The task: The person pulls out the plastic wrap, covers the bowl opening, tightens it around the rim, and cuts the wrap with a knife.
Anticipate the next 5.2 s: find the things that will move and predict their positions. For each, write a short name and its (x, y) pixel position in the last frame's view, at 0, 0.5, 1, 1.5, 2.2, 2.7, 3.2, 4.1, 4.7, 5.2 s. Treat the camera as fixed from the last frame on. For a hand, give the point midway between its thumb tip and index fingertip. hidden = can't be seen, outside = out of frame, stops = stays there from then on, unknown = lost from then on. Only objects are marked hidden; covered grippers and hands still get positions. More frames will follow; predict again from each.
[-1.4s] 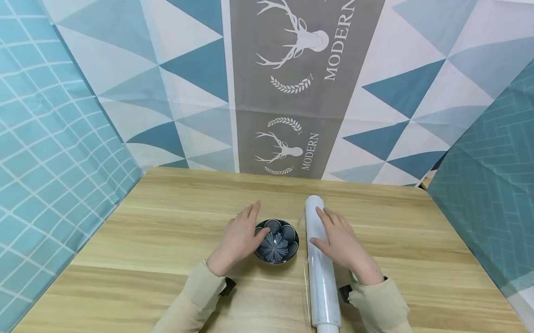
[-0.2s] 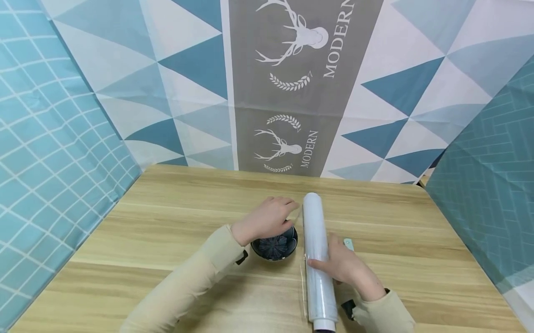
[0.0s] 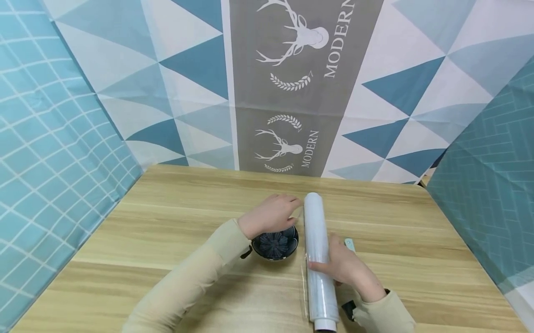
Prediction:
roll of plastic wrap: (319, 257) (318, 257) (316, 252) (313, 246) (310, 240) (306, 234) (301, 224) (295, 210) (289, 205) (288, 204)
left hand: (296, 211) (300, 211) (313, 215) (309, 217) (298, 213) (290, 209) (281, 205) (272, 198) (267, 198) (261, 197)
right hand: (314, 253) (313, 256) (310, 253) (307, 244) (304, 237) (301, 230) (303, 223) (305, 215) (303, 208) (299, 205)

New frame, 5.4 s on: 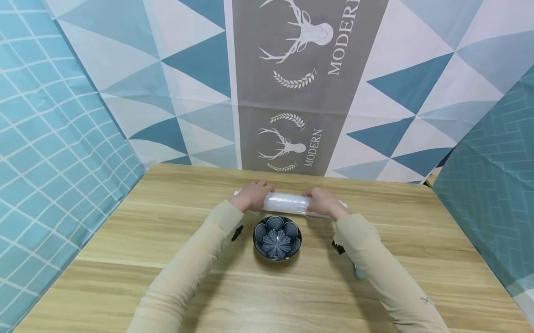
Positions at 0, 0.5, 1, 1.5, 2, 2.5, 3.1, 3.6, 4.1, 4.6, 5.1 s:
left hand: (261, 197) (260, 197) (261, 194) (264, 194) (258, 193) (257, 193) (255, 197) (254, 199) (253, 206) stops
right hand: (301, 203) (298, 202) (301, 199) (308, 206) (309, 205) (310, 207) (311, 210) stops

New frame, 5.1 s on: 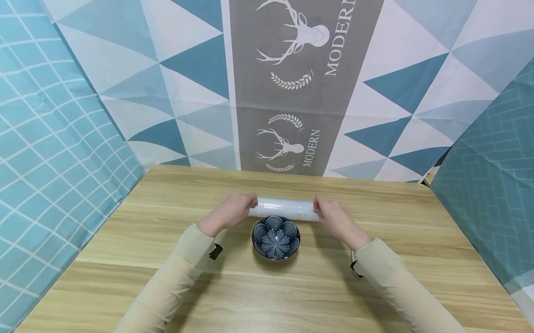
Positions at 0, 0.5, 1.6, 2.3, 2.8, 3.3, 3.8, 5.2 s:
left hand: (249, 207) (250, 208) (245, 209) (244, 209) (244, 210) (243, 212) (242, 215) (234, 253)
right hand: (311, 211) (309, 212) (308, 212) (311, 212) (313, 211) (315, 213) (314, 215) (318, 251)

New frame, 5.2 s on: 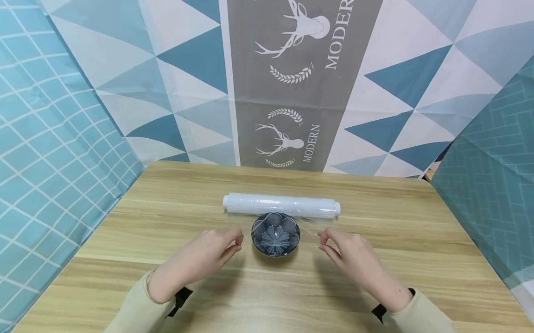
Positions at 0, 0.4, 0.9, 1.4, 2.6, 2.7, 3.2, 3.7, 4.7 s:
left hand: (234, 249) (233, 261) (233, 269) (232, 271) (236, 256) (237, 254) (242, 244) (244, 241) (243, 239)
right hand: (318, 248) (316, 257) (315, 264) (313, 269) (311, 254) (310, 251) (304, 243) (300, 237) (297, 235)

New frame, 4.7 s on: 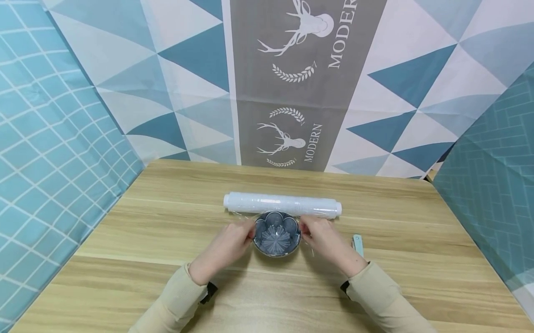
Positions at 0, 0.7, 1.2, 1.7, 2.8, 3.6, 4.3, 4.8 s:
right hand: (298, 235) (298, 236) (298, 236) (301, 238) (307, 242) (300, 243) stops

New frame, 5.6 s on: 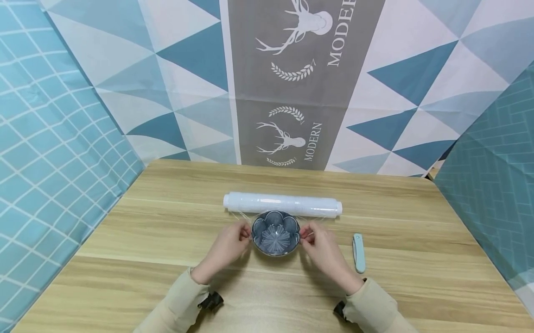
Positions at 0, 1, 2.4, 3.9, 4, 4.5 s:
left hand: (244, 241) (246, 238) (253, 246) (259, 244) stops
right hand: (297, 240) (298, 240) (295, 243) (286, 196) (286, 197) (285, 201)

